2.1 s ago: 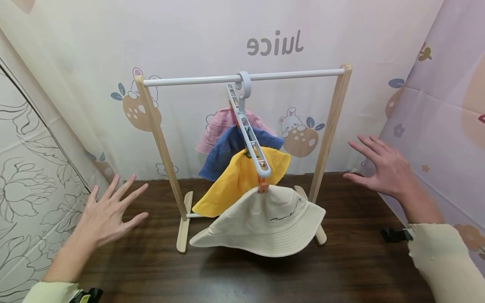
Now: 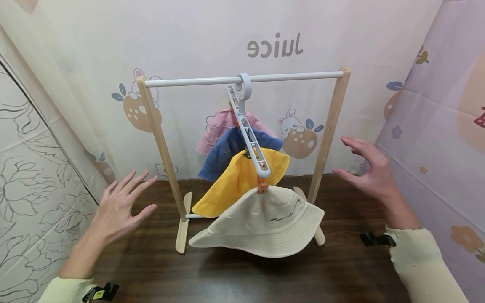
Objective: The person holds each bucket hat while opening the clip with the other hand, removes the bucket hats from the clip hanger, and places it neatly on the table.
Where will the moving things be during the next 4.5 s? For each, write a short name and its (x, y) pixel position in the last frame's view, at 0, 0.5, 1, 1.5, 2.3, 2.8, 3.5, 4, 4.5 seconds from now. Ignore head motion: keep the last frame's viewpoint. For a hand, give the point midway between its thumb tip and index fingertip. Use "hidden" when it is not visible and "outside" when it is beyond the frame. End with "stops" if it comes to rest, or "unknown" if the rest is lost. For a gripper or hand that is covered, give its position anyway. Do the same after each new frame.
left hand: (164, 192) (167, 196) (170, 198) (176, 199) (188, 200) (194, 201) (207, 204) (215, 206) (224, 206)
right hand: (350, 156) (343, 159) (339, 160) (334, 162) (323, 168) (314, 171) (305, 175) (298, 177) (291, 178)

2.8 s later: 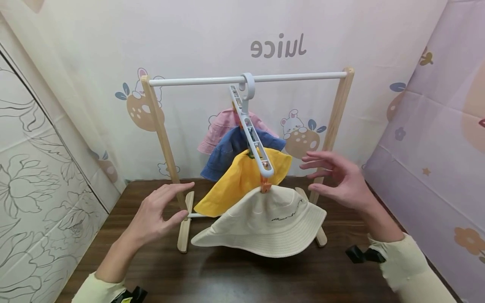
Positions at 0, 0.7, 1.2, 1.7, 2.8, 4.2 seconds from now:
left hand: (196, 200) (209, 203) (218, 206) (227, 206) (240, 209) (247, 213)
right hand: (316, 171) (307, 175) (300, 177) (294, 178) (281, 179) (272, 179)

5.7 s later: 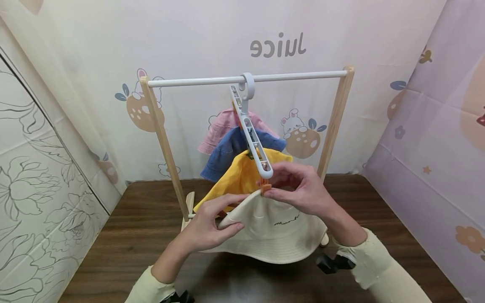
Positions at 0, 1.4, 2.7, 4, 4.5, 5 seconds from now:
cream bucket hat: (263, 228) (263, 230) (262, 233) (263, 234) (263, 235) (263, 239)

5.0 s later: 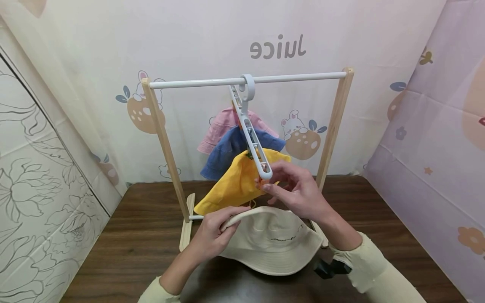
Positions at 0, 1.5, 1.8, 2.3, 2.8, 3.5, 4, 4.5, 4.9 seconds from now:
cream bucket hat: (264, 240) (263, 241) (263, 242) (263, 243) (262, 244) (262, 244) (260, 245) (257, 243) (254, 242)
left hand: (253, 217) (251, 220) (251, 220) (250, 220) (250, 221) (250, 222) (248, 223) (243, 222) (239, 221)
right hand: (270, 184) (270, 183) (271, 182) (271, 179) (271, 171) (268, 164) (269, 166) (271, 170) (276, 172)

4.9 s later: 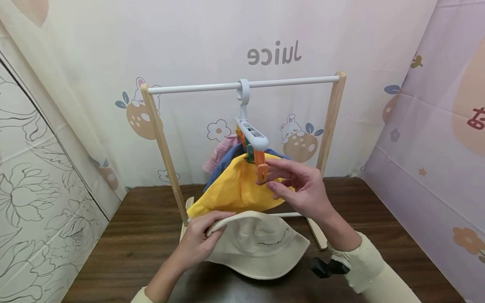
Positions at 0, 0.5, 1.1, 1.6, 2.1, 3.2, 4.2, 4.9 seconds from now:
cream bucket hat: (252, 243) (247, 243) (238, 243) (230, 241) (221, 239) (202, 241) (174, 238) (150, 236)
left hand: (237, 223) (231, 222) (219, 223) (211, 222) (200, 221) (179, 223) (146, 222) (123, 222)
right hand: (273, 174) (275, 177) (280, 178) (288, 179) (293, 181) (302, 181) (312, 183) (317, 183)

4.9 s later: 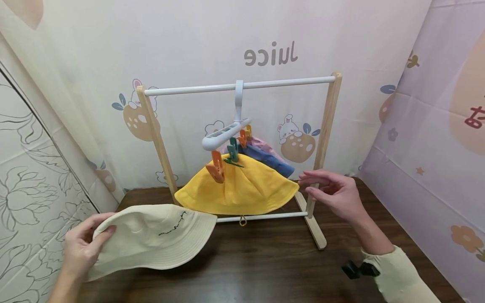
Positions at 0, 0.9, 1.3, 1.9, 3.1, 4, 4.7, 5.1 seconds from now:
cream bucket hat: (148, 238) (124, 240) (122, 239) (121, 243) (121, 245) (124, 249) (126, 245) (127, 242)
left hand: (120, 224) (95, 227) (94, 224) (102, 225) (102, 225) (109, 224) (116, 222) (116, 216)
right hand: (314, 183) (318, 182) (318, 182) (317, 181) (316, 181) (317, 177) (315, 170) (313, 169)

